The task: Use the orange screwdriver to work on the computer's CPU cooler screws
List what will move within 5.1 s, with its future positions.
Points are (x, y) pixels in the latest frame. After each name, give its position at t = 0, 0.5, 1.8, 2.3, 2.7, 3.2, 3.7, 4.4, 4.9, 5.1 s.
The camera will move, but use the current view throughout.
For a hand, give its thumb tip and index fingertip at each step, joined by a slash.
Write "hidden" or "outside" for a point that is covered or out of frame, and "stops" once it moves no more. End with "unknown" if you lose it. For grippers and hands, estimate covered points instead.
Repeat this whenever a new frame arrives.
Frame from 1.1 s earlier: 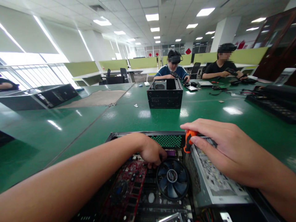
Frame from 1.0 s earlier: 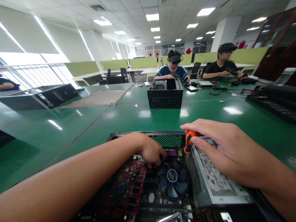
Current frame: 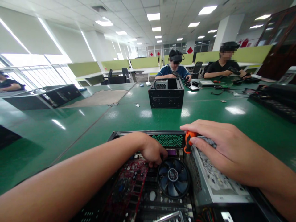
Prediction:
orange and black screwdriver: (189, 142) hidden (187, 173) (182, 177) (187, 177) (160, 200) (161, 207) (162, 204) (178, 170) (190, 150)
left hand: (152, 168)/(160, 167) (153, 170)/(160, 168) (152, 170)/(159, 169) (152, 172)/(159, 172) (151, 172)/(159, 172) (146, 180)/(151, 174) (146, 181)/(151, 176) (146, 179)/(152, 174) (151, 177)/(157, 175) (150, 177)/(158, 174)

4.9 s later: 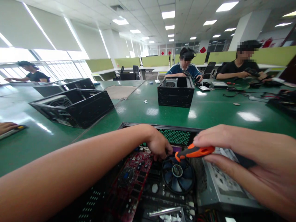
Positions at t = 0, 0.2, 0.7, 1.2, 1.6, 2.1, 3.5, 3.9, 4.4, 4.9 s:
orange and black screwdriver: (191, 152) (206, 136) (209, 137) (207, 139) (207, 139) (207, 139) (206, 136) (201, 162) (205, 174) (213, 181)
left hand: (159, 163)/(165, 161) (159, 162)/(167, 161) (160, 162)/(168, 160) (159, 163)/(168, 161) (160, 163)/(168, 160) (160, 163)/(168, 160) (160, 163)/(168, 161) (151, 170)/(158, 168) (158, 164)/(165, 161) (159, 165)/(166, 162)
right hand: (200, 170)/(188, 157) (209, 158)/(197, 141) (217, 131)/(196, 131) (215, 133)/(194, 134) (216, 133)/(197, 136) (216, 133)/(195, 133) (210, 132)/(194, 132) (207, 160)/(191, 153) (208, 172)/(192, 169) (204, 188)/(195, 171)

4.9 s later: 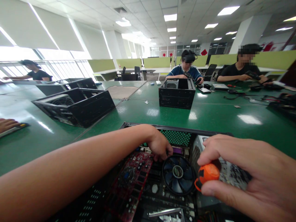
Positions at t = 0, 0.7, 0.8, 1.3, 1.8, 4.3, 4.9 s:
orange and black screwdriver: (206, 176) (197, 176) (190, 174) (190, 171) (190, 168) hidden (201, 163)
left hand: (158, 163)/(165, 160) (158, 162)/(165, 158) (159, 161)/(166, 157) (163, 162)/(169, 156) (166, 163)/(171, 161) (155, 170)/(160, 168) (159, 160)/(165, 158)
right hand: (198, 181)/(191, 167) (184, 181)/(179, 164) (184, 183)/(178, 165) (195, 169)/(187, 184) (202, 166)/(194, 181) unknown

